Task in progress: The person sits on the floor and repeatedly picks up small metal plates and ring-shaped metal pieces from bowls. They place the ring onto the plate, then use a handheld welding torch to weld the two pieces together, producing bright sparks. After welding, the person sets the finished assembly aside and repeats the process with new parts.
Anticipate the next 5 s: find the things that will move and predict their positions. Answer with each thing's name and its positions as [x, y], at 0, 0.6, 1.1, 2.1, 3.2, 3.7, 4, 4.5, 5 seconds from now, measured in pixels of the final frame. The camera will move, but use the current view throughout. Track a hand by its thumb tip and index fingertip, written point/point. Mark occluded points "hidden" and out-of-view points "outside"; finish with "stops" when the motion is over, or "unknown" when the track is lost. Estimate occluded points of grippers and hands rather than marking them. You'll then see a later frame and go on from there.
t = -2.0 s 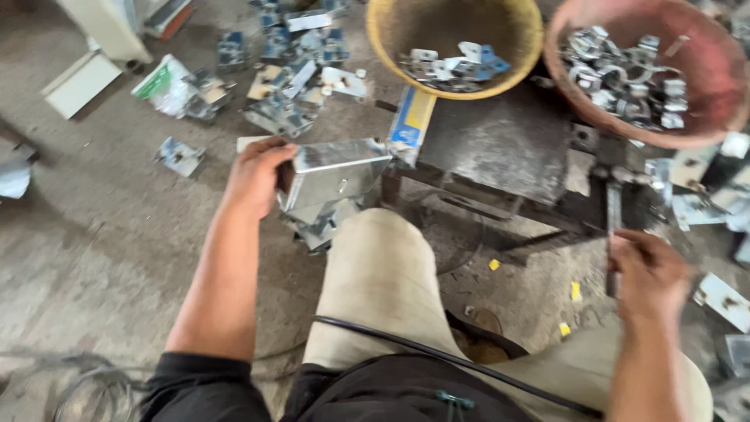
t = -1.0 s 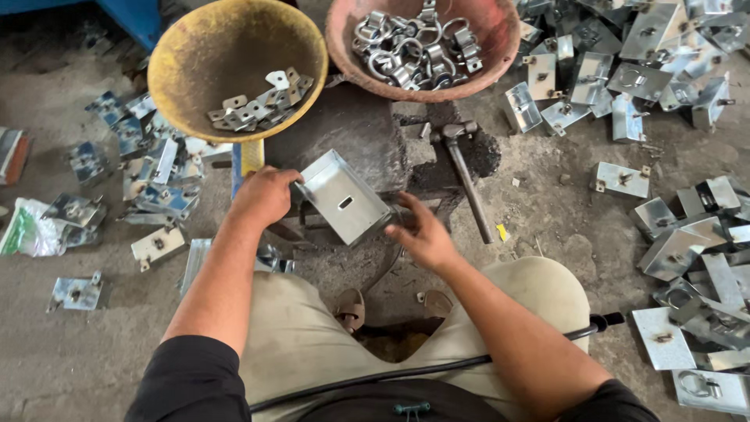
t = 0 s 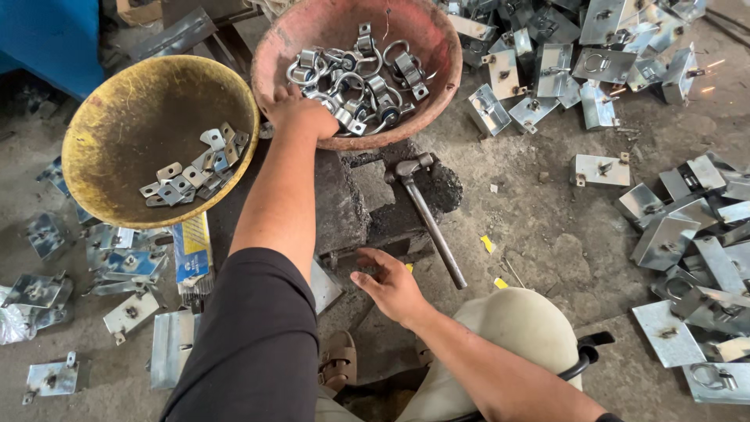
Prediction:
rectangular slotted metal box plate: [321, 281] [321, 281] [280, 284] [283, 268] [309, 259] [302, 279] [247, 239] [278, 224] [280, 208]
metal-handled hammer: [427, 216] [427, 216] [427, 216] [405, 150] [405, 290] [397, 224] [418, 204] [414, 215] [414, 215]
metal ring with clamp: hidden [332, 242] [278, 246] [271, 239] [300, 247] [292, 259] [240, 225] hidden hidden
black welding electrode holder: [593, 345] [593, 345] [593, 345] [593, 345] [593, 345] [593, 345] [593, 345] [595, 354] [597, 361]
left hand: [327, 125]/[315, 109] [319, 223]/[319, 217] [268, 229]/[270, 227] [258, 220]/[255, 208] [280, 229]/[269, 223] [274, 239]/[261, 235] [260, 248]/[250, 257] [284, 219]/[277, 205] [275, 199]/[274, 193]
right hand: [354, 274]/[359, 251] [359, 287]/[381, 237] [363, 252]/[370, 231] [424, 287]/[419, 266] [404, 360]/[405, 333] [416, 273]/[423, 249] [440, 239]/[442, 215] [461, 248]/[474, 220] [603, 350]/[587, 355]

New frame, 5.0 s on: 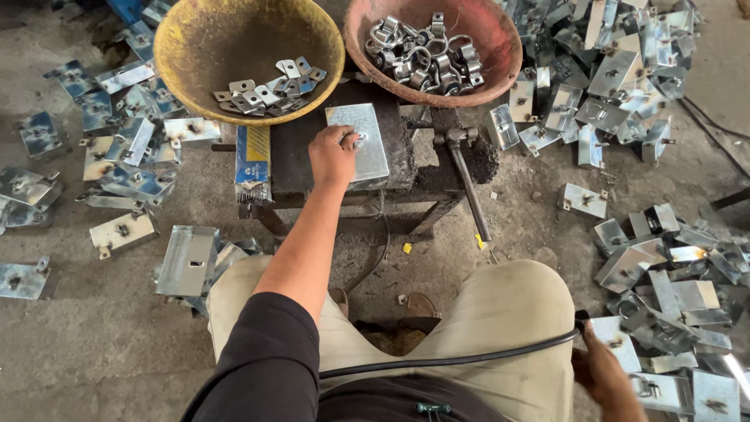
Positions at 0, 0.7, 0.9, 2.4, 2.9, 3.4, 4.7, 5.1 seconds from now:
black welding electrode holder: [582, 328] [569, 187] [501, 196] [447, 198] [440, 200] [444, 196] stops
left hand: [352, 136]/[353, 131] [346, 138]/[347, 132] [344, 137]/[345, 130] [348, 133]/[335, 123] [346, 132]/[326, 119] [342, 136]/[324, 120] [348, 138]/[324, 122] [346, 137]/[315, 121]
right hand: [587, 321]/[571, 328] [600, 184]/[558, 178] [496, 190]/[500, 186] [415, 220]/[442, 197] [409, 229]/[423, 213] [413, 221]/[438, 202] [422, 217]/[441, 197] [420, 217]/[440, 199]

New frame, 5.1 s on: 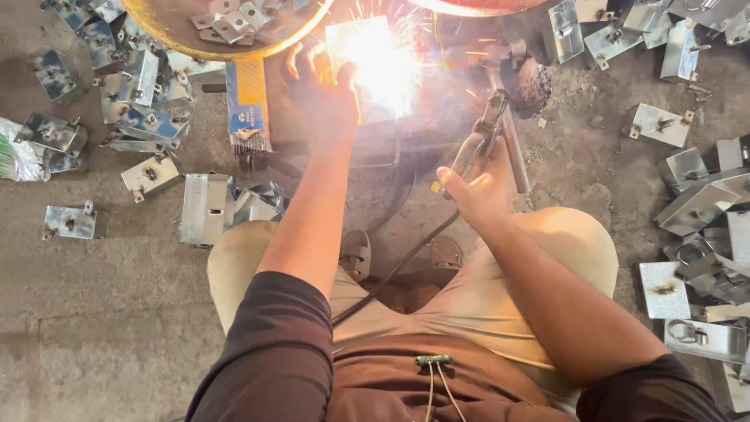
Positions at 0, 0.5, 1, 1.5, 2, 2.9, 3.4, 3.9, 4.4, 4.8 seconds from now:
rectangular slotted metal box plate: [366, 73] [366, 73] [363, 71] [353, 76] [376, 101] [377, 102] [370, 100] [369, 92] [361, 100] [361, 100]
black welding electrode holder: [476, 145] [474, 144] [514, 133] [524, 142] [560, 143] [521, 146] [483, 146] [485, 141] [488, 145] [475, 143]
left hand: [354, 66]/[312, 48] [351, 65]/[317, 48] [342, 69]/[306, 58] [396, 125]/[328, 97] [329, 158]/[403, 148] [335, 155]/[312, 73] [327, 148]/[309, 78] [326, 136]/[300, 70] [326, 123]/[290, 29] [244, 94]/[132, 55]
right hand: [441, 171]/[470, 147] [440, 172]/[467, 148] [481, 147]/[508, 124] [500, 145]/[521, 134] [545, 143]/[556, 135] [488, 158]/[518, 127] [457, 172]/[492, 129] [458, 166]/[479, 132] [455, 163]/[494, 120] [452, 170]/[482, 125]

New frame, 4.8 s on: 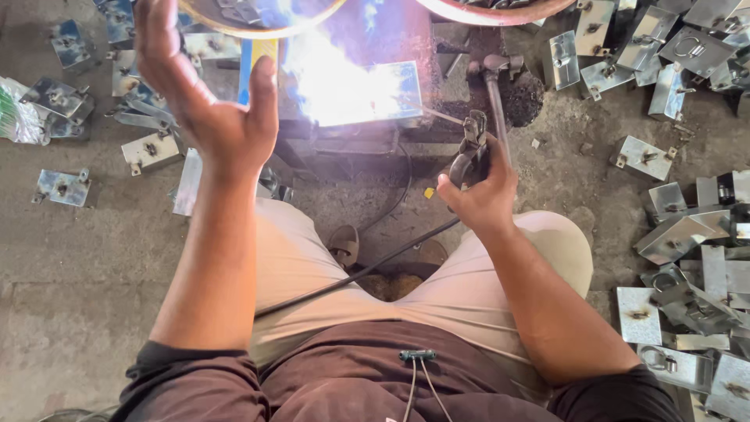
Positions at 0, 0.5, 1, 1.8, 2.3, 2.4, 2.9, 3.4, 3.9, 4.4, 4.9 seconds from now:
black welding electrode holder: [469, 154] [467, 155] [495, 153] [366, 217] [360, 198] [358, 194] [361, 193] [358, 193] [361, 192] [479, 148] [586, 145]
left hand: [265, 68]/[169, 9] [257, 102]/[179, 65] [402, 187]/[394, 171] [433, 234]/[438, 223] [440, 234]/[453, 222] [440, 233]/[455, 220] [448, 229]/[461, 212] [445, 230]/[458, 211] [445, 236]/[457, 225] [427, 254]/[432, 220] [323, 94]/[325, 79]
right hand: [445, 176]/[476, 138] [444, 179]/[466, 147] [471, 158]/[494, 135] [370, 227]/[369, 203] [364, 211]/[361, 183] [363, 210]/[361, 182] [364, 209]/[363, 180] [363, 208]/[362, 178] [367, 208]/[365, 177] [464, 150]/[487, 128] [622, 137]/[582, 128]

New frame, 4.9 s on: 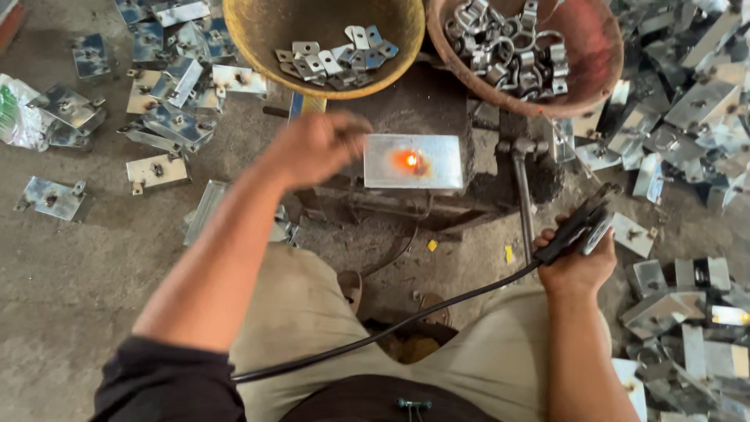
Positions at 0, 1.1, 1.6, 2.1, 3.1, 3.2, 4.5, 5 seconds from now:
black welding electrode holder: [579, 230] [565, 225] [566, 225] [562, 227] [477, 249] [479, 248] [478, 239] [480, 237]
small metal tab with hole: hidden hidden hidden [379, 84] [385, 183] [386, 184] [398, 178] [398, 177]
left hand: [365, 148]/[364, 133] outside [326, 65]/[318, 46] [364, 80]/[359, 77] [378, 183]/[377, 196] [379, 183]/[378, 197] [379, 185]/[378, 194] [380, 181]/[383, 188]
right hand: [610, 229]/[577, 215] [600, 219]/[559, 205] [603, 220]/[562, 207] [597, 221]/[558, 209] [445, 264]/[480, 235] [443, 262]/[478, 236] [451, 259]/[481, 228] [452, 259]/[477, 230]

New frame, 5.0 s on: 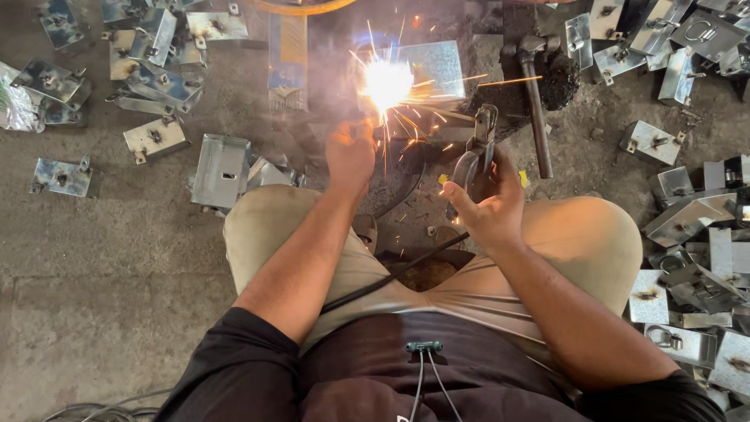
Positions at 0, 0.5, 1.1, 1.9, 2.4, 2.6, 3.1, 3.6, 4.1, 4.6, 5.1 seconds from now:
black welding electrode holder: [476, 159] [476, 156] [475, 161] [355, 217] [346, 200] [349, 194] [349, 190] [345, 193] [351, 192] [498, 121] [578, 132]
small metal tab with hole: [376, 105] [377, 106] [377, 106] [357, 111] stops
left hand: [368, 121]/[373, 128] [368, 126]/[366, 128] [370, 122]/[368, 136] [435, 190]/[424, 189] [445, 157]/[438, 156] [444, 158]/[439, 156] [445, 158]/[442, 154] [440, 157]/[440, 151] [450, 143]/[453, 135] [428, 195]/[433, 187] [456, 107]/[461, 62]
right hand: [448, 186]/[474, 152] [449, 186]/[473, 150] [449, 189]/[470, 157] [374, 235]/[366, 218] [366, 220]/[359, 201] [365, 213]/[362, 195] [370, 211]/[363, 190] [364, 213]/[359, 192] [369, 211]/[369, 191] [497, 147]/[523, 110] [628, 116]/[581, 120]

